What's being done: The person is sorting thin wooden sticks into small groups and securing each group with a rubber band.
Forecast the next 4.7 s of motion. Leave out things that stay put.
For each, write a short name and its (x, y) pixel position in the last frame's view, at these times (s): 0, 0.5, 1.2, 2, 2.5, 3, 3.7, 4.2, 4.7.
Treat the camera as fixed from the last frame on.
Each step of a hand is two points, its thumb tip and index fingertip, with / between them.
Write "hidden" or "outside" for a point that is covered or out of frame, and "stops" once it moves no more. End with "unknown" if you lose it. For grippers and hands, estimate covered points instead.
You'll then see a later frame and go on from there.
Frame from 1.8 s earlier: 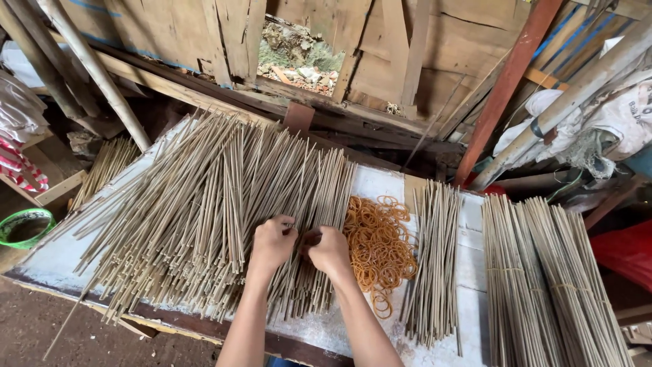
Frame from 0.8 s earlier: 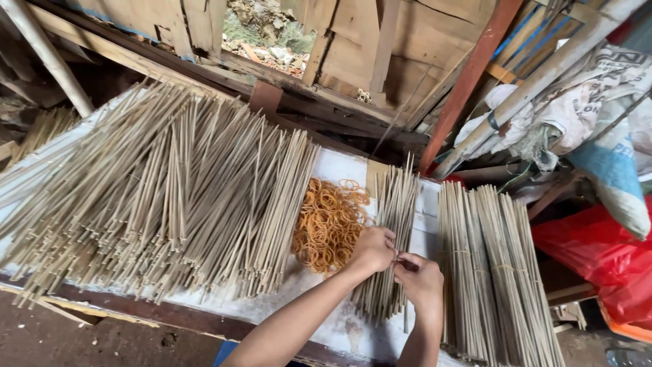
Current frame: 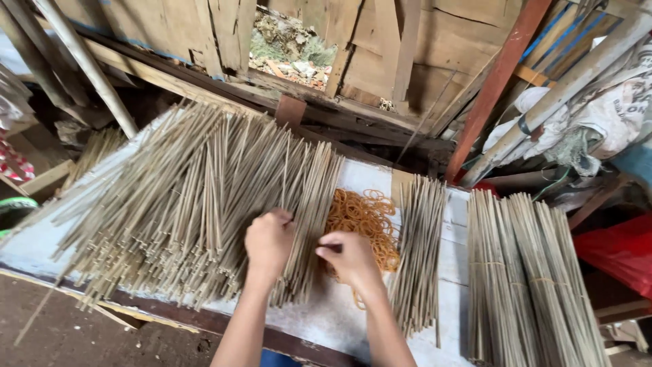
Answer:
few thin wooden sticks: hidden hidden (360, 199) (406, 243) hidden hidden hidden hidden hidden
few thin wooden sticks: hidden hidden hidden hidden hidden hidden (295, 221) (303, 210) (419, 237)
left hand: (288, 225)/(289, 221) (273, 244)/(275, 237) (359, 230)/(360, 219) (395, 263)/(397, 255) (266, 243)/(274, 239) (267, 245)/(274, 238) (284, 241)/(283, 228) (301, 228)/(300, 217) (413, 262)/(417, 249)
right hand: (318, 253)/(319, 244) (280, 239)/(283, 232) (361, 230)/(361, 219) (401, 252)/(401, 248) (291, 240)/(289, 245) (307, 242)/(296, 232) (305, 252)/(298, 232) (307, 245)/(313, 232) (410, 276)/(416, 267)

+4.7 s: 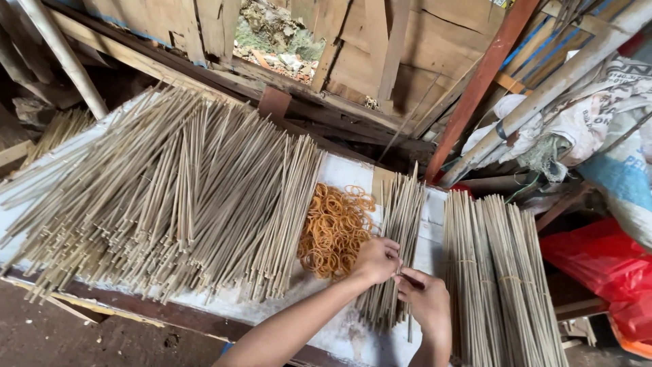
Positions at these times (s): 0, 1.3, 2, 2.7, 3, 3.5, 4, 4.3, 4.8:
bundle of thin wooden sticks: (395, 247) (395, 247) (395, 247) (395, 247) (395, 247) (395, 247) (395, 247) (403, 254) (407, 255)
few thin wooden sticks: hidden hidden (290, 217) (285, 189) (365, 223) (402, 253) hidden hidden hidden
left hand: (398, 264)/(403, 251) (272, 238)/(271, 231) (276, 230)/(277, 223) (282, 217)/(283, 204) (368, 240)/(365, 231) (397, 261)/(398, 259) (378, 262)/(375, 273) (388, 261)/(391, 267) (376, 280)/(381, 278)
right hand: (395, 278)/(400, 269) (285, 247)/(284, 238) (293, 239)/(292, 228) (290, 244)/(282, 233) (357, 262)/(355, 248) (396, 274)/(403, 268) (394, 258)/(417, 268) (378, 281)/(415, 265) (380, 287)/(420, 269)

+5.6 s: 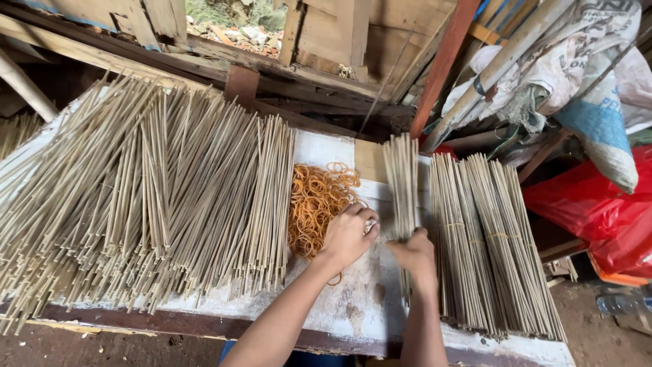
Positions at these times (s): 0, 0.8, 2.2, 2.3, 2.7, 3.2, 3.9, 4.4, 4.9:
bundle of thin wooden sticks: (404, 214) (447, 171) (264, 250) (265, 256) (287, 253) (285, 255) (248, 282) (251, 310) (274, 294)
orange rubber band: hidden hidden hidden (344, 266) (343, 243) (344, 248) (406, 282) (394, 283) (382, 284)
left hand: (377, 230)/(375, 225) (453, 207)/(446, 177) (290, 239)/(295, 228) (285, 240)/(298, 229) (320, 253)/(322, 245) (310, 256)/(319, 236) (259, 281)/(277, 253) (283, 311)/(285, 284) (288, 310)/(303, 267)
right hand: (389, 244)/(411, 238) (384, 217)/(397, 200) (348, 266)/(352, 259) (343, 277)/(346, 272) (343, 250)/(342, 246) (330, 251)/(336, 246) (372, 298)/(383, 251) (331, 318)/(323, 283) (408, 283)/(378, 253)

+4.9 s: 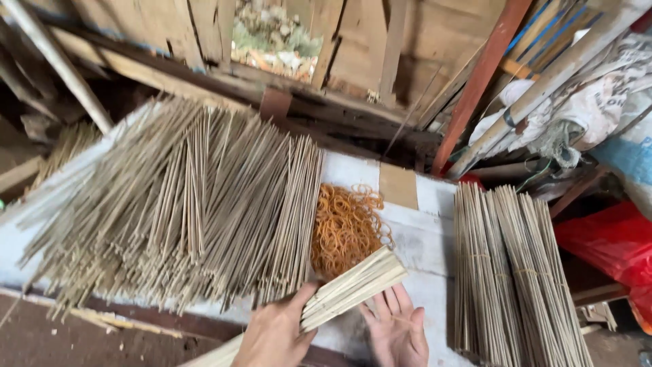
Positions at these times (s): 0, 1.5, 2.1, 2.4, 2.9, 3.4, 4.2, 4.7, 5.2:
bundle of thin wooden sticks: (290, 321) (296, 300) (327, 298) (319, 305) (358, 255) (556, 272) (545, 277) (545, 268) (545, 268)
orange rubber band: (399, 320) (382, 300) (341, 298) (346, 308) hidden hidden hidden hidden (545, 262)
left hand: (302, 339)/(319, 295) (282, 303)/(310, 282) (313, 301)/(321, 292) (307, 297)/(312, 288) (375, 321)/(391, 276) (553, 289)/(578, 272) (539, 287)/(562, 275) (360, 244)/(362, 248) (271, 243)/(269, 236)
right hand: (426, 322)/(396, 286) (377, 307)/(379, 291) (348, 314)/(346, 300) (342, 315)/(344, 298) (378, 319)/(390, 282) (567, 294)/(563, 279) (540, 290)/(557, 275) (377, 256)/(374, 251) (280, 253)/(285, 247)

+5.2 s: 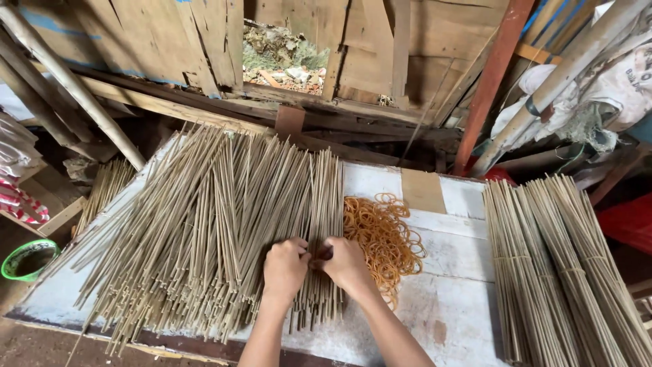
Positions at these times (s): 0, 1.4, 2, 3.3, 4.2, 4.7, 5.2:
few thin wooden sticks: hidden (300, 204) (314, 211) (430, 240) stops
few thin wooden sticks: hidden hidden hidden hidden (304, 219) (329, 186) (434, 231)
left hand: (305, 255)/(303, 248) (304, 242)/(300, 234) (321, 241)/(316, 230) (308, 247)/(301, 255) (300, 242)/(297, 237) (317, 227)/(322, 216) (432, 264)/(435, 266)
right hand: (315, 264)/(318, 258) (311, 263)/(307, 256) (324, 266)/(323, 261) (314, 258)/(314, 258) (310, 257)/(310, 248) (325, 244)/(323, 233) (440, 277)/(439, 268)

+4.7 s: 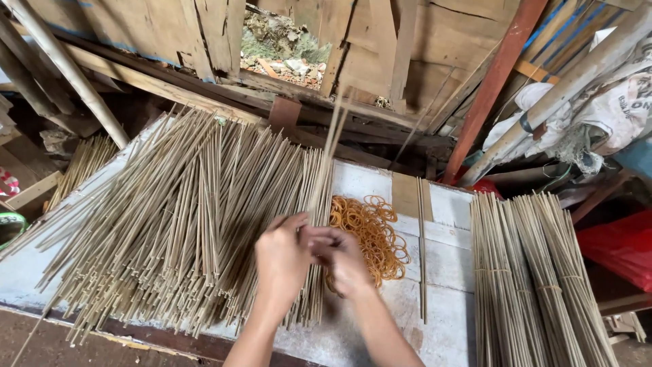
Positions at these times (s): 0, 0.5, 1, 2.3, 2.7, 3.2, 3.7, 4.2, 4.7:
few thin wooden sticks: (321, 189) (423, 242) (423, 253) (423, 253) hidden hidden hidden hidden hidden
few thin wooden sticks: hidden hidden hidden (355, 204) (427, 240) (419, 254) hidden hidden hidden
left hand: (305, 230)/(311, 218) (418, 275)/(420, 277) (321, 242)/(326, 243) (349, 240)/(350, 229) (417, 271)/(421, 264) (405, 267)/(410, 273) (261, 255)/(260, 249) (257, 256)/(263, 252) (298, 262)/(294, 249)
right hand: (311, 248)/(310, 236) (425, 288)/(424, 279) (348, 268)/(349, 260) (350, 259)/(343, 244) (421, 286)/(418, 277) (424, 277)/(419, 273) (293, 254)/(287, 255) (284, 250)/(279, 257) (301, 249)/(298, 241)

